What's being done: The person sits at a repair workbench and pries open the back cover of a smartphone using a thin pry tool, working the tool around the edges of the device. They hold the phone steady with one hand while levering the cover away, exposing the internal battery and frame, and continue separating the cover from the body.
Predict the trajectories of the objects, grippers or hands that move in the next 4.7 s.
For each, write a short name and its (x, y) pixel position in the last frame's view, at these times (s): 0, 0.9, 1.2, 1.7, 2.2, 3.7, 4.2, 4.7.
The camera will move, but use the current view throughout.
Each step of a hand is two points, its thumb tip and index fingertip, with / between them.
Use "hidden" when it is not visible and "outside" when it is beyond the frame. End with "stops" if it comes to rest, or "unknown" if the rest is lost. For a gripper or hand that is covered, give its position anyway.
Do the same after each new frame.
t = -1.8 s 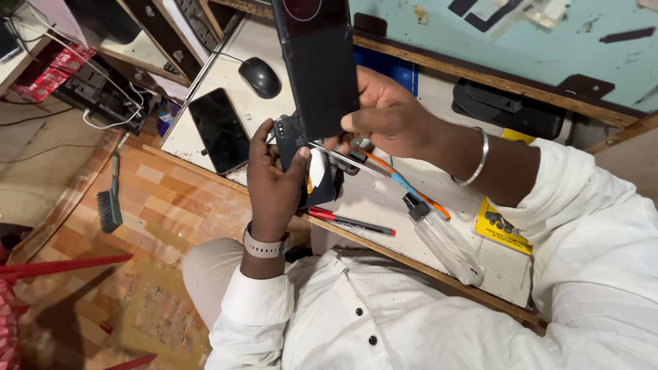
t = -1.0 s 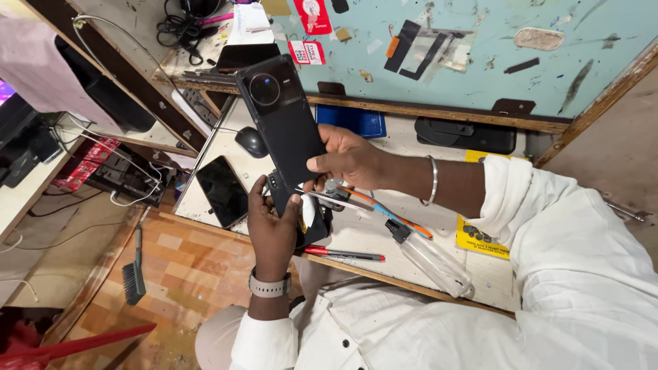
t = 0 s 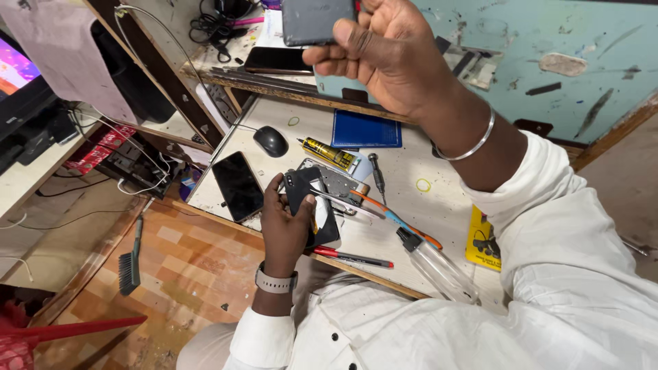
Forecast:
black phone with round camera: (319, 18) outside hidden hidden hidden hidden hidden hidden
dark phone with broken back cover: (313, 208) (311, 200) (309, 200) (308, 197) (317, 197) (322, 197) stops
metal tweezers: (344, 203) (343, 195) (343, 195) (330, 186) (339, 173) (338, 172) hidden hidden
left hand: (310, 198)/(284, 174) (311, 190)/(284, 167) (307, 189)/(280, 167) (307, 190)/(279, 169) (316, 189)/(292, 166) (325, 188)/(296, 160) stops
right hand: (346, 28)/outside outside (330, 165)/(319, 131) (343, 198)/(337, 179) (354, 184)/(342, 170) (338, 177)/(345, 173) stops

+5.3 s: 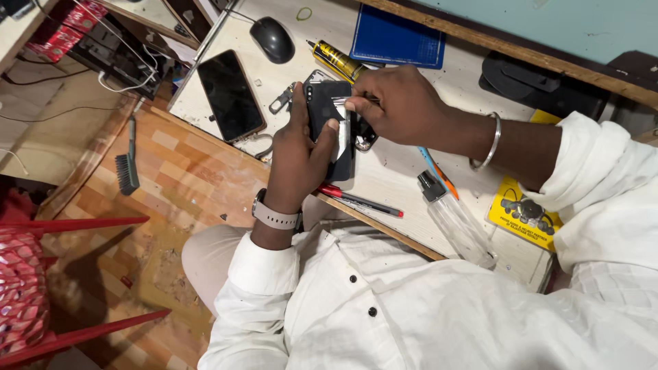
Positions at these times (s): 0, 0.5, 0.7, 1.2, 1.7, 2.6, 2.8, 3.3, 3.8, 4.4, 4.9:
dark phone with broken back cover: (330, 132) (333, 130) (330, 127) (323, 122) (324, 123) (325, 131) (325, 133) (328, 141) (327, 149) stops
metal tweezers: (349, 101) (364, 86) (370, 69) (357, 94) (350, 91) (343, 95) (344, 98) (344, 105) (347, 110) stops
left hand: (333, 123)/(294, 83) (328, 110)/(306, 79) (319, 116)/(308, 87) (312, 117)/(299, 83) (307, 118)/(302, 84) (315, 106)/(306, 69) (317, 107)/(313, 74) (321, 114)/(315, 85) (324, 116)/(320, 84) stops
right hand: (345, 104)/(359, 100) (358, 90)/(366, 85) (367, 77)/(367, 67) (353, 102)/(357, 91) (355, 101)/(355, 91) (342, 103)/(352, 96) (344, 104)/(352, 98) (346, 112)/(356, 105) (345, 120)/(358, 111) (350, 113)/(358, 107) (347, 118)/(356, 111)

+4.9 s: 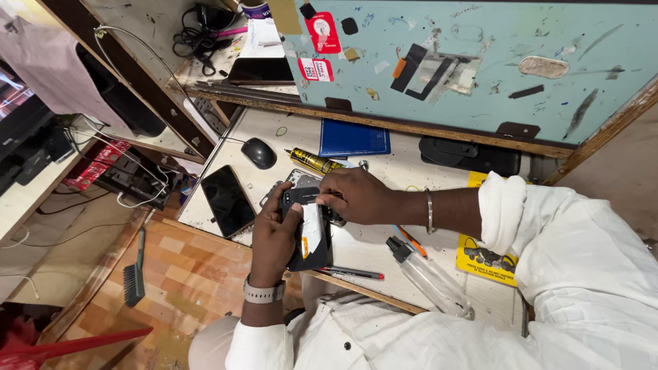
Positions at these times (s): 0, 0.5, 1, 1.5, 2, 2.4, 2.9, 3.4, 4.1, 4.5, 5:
dark phone with broken back cover: (306, 228) (307, 229) (302, 224) (304, 224) (304, 222) (305, 222) (303, 222) (306, 224) (309, 217) stops
metal tweezers: (319, 194) (320, 193) (321, 192) (321, 191) (316, 189) (321, 188) (320, 188) (317, 167) (324, 187) stops
right hand: (318, 202)/(326, 196) (319, 205)/(328, 200) (316, 199)/(323, 191) (316, 200)/(324, 191) (314, 196)/(323, 188) (322, 197)/(327, 186) (318, 196)/(327, 189) (319, 172)/(330, 168) (329, 193)/(335, 183) (329, 186)/(332, 180) (321, 188)/(328, 182)

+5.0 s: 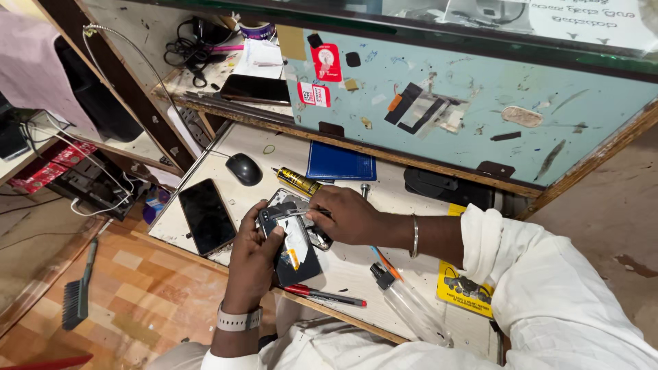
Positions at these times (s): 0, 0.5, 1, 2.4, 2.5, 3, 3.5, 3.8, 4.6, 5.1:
dark phone with broken back cover: (290, 244) (289, 243) (291, 243) (299, 247) (301, 245) (301, 229) (301, 227) (297, 230) (290, 229) (291, 230)
metal tweezers: (308, 212) (304, 215) (304, 213) (311, 200) (316, 192) (324, 177) (324, 177) (321, 186) (315, 210) (318, 203)
left hand: (280, 230)/(269, 203) (279, 236)/(266, 209) (281, 230)/(268, 202) (277, 231)/(280, 204) (275, 231)/(277, 208) (282, 228)/(286, 219) (293, 237)/(280, 209) (288, 235)/(277, 210) (286, 235)/(268, 207) (287, 235)/(269, 208)
right hand: (308, 217)/(315, 211) (313, 222)/(316, 216) (309, 218)/(312, 212) (304, 216)/(299, 210) (307, 213)/(303, 209) (312, 196)/(308, 192) (313, 197)/(310, 192) (314, 207)/(312, 188) (308, 223)/(290, 217) (314, 205)/(294, 215)

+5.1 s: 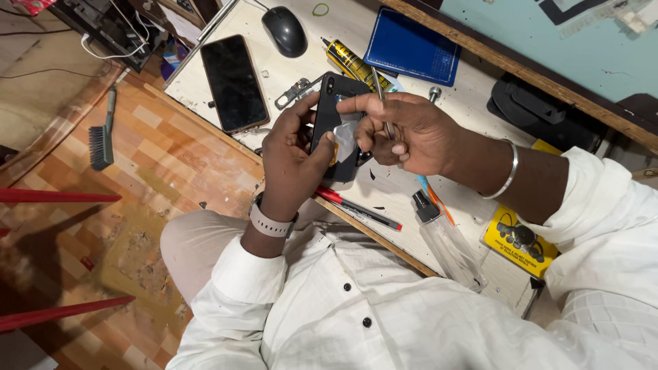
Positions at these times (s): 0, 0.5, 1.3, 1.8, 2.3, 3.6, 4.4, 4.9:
dark phone with broken back cover: (338, 128) (339, 126) (332, 123) (339, 129) (338, 130) (336, 111) (341, 130) (343, 137)
metal tweezers: (382, 102) (390, 106) (371, 120) (366, 126) (365, 125) (362, 111) (370, 108) (379, 111)
left hand: (331, 134)/(316, 94) (328, 136)/(315, 94) (328, 131)/(308, 86) (333, 138)/(310, 86) (333, 140)/(310, 91) (311, 132)/(311, 88) (338, 136)/(330, 102) (341, 140)/(339, 110)
right hand: (379, 104)/(345, 111) (396, 87)/(344, 112) (367, 130)/(367, 114) (365, 136)/(371, 125) (363, 134)/(371, 125) (365, 120)/(370, 112) (372, 115)/(377, 102) (376, 120)/(381, 104)

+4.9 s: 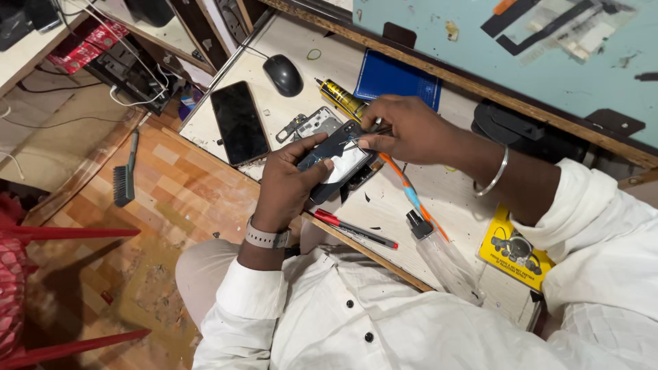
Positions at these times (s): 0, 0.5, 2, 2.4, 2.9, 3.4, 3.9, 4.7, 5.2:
dark phone with broken back cover: (334, 161) (343, 157) (348, 167) (346, 169) stops
metal tweezers: (366, 137) (369, 136) (371, 152) (357, 152) (354, 152) (357, 151) stops
left hand: (332, 165)/(330, 138) (341, 157)/(337, 132) (355, 195)/(331, 148) (352, 198)/(328, 152) (349, 202)/(327, 155) (346, 199)/(325, 152) (347, 197)/(323, 151) (349, 200)/(326, 153) (348, 202)/(327, 152)
right hand: (364, 144)/(368, 130) (373, 141)/(366, 118) (373, 163)/(379, 148) (361, 162)/(372, 148) (361, 165)/(372, 151) (356, 161)/(369, 150) (352, 155)/(371, 143) (356, 156)/(371, 147) (361, 161)/(370, 149)

